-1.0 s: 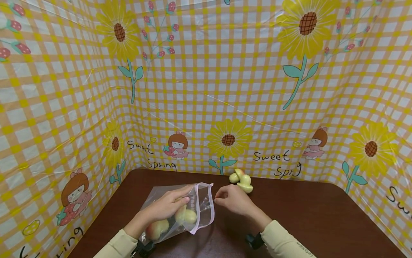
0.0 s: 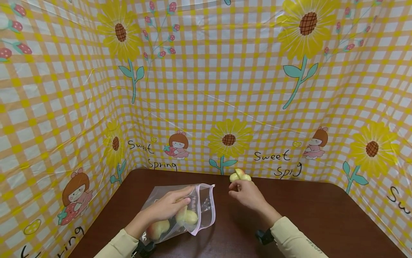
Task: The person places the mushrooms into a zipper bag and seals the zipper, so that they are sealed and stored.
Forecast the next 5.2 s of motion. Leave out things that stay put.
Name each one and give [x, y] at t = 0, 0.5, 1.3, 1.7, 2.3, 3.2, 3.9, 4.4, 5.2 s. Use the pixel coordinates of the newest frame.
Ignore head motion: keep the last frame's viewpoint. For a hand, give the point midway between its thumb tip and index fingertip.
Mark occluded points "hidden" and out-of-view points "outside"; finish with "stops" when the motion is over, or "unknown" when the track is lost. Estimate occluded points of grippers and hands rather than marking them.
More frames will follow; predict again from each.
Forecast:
right hand: [240, 190] [244, 185] [251, 182] [253, 183] [256, 186] [259, 186] [256, 186] stops

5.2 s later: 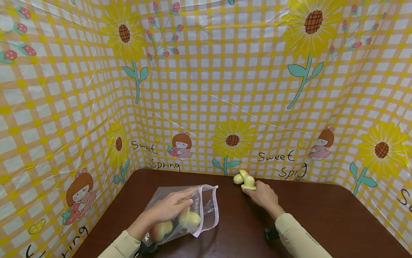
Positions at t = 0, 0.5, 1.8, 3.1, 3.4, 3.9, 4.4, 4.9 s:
yellow toy mushroom: [249, 184] [250, 185] [247, 186] [224, 190] [222, 191] [221, 191] [217, 195] [210, 201]
right hand: [259, 187] [261, 188] [258, 188] [237, 195] [235, 196] [234, 197] [231, 201] [223, 207]

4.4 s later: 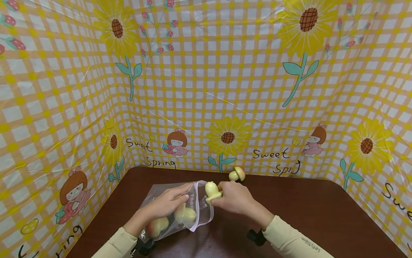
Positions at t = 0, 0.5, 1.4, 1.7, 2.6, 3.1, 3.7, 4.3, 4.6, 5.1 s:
yellow toy mushroom: [212, 192] [206, 198] [196, 201] [194, 202] [191, 206] stops
right hand: [227, 198] [219, 204] [211, 206] [209, 208] [213, 203] [224, 197] [231, 191] [237, 185] [240, 182] [245, 176]

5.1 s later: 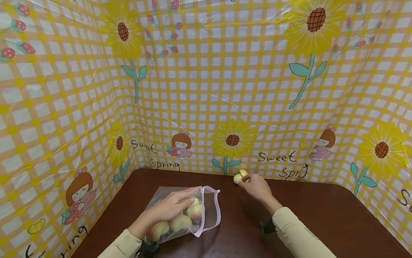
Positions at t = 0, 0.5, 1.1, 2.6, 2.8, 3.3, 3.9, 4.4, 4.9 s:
right hand: [250, 180] [256, 176] [257, 175] [255, 175] [255, 175] [255, 175] [256, 176] [257, 179] [258, 179]

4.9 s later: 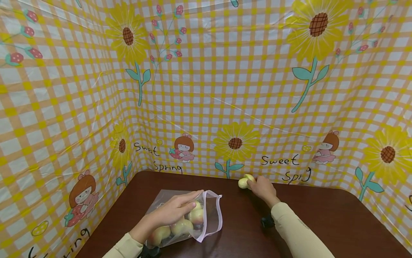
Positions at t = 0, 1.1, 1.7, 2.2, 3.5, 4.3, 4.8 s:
yellow toy mushroom: [246, 181] [246, 178] [244, 179] [245, 182] [238, 191] [227, 200] [224, 203]
right hand: [261, 183] [261, 176] [261, 177] [259, 179] [254, 188] [242, 196] [239, 200]

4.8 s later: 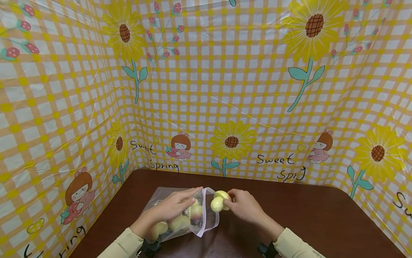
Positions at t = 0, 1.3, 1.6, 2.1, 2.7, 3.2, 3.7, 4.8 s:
yellow toy mushroom: [220, 201] [206, 208] [199, 210] [194, 211] [193, 212] [195, 215] stops
left hand: [210, 191] [212, 192] [213, 192] [213, 192] [212, 192] [213, 192] [214, 194] [220, 203]
right hand: [235, 197] [221, 205] [216, 206] [209, 208] [209, 210] [212, 206] [221, 210] [229, 216]

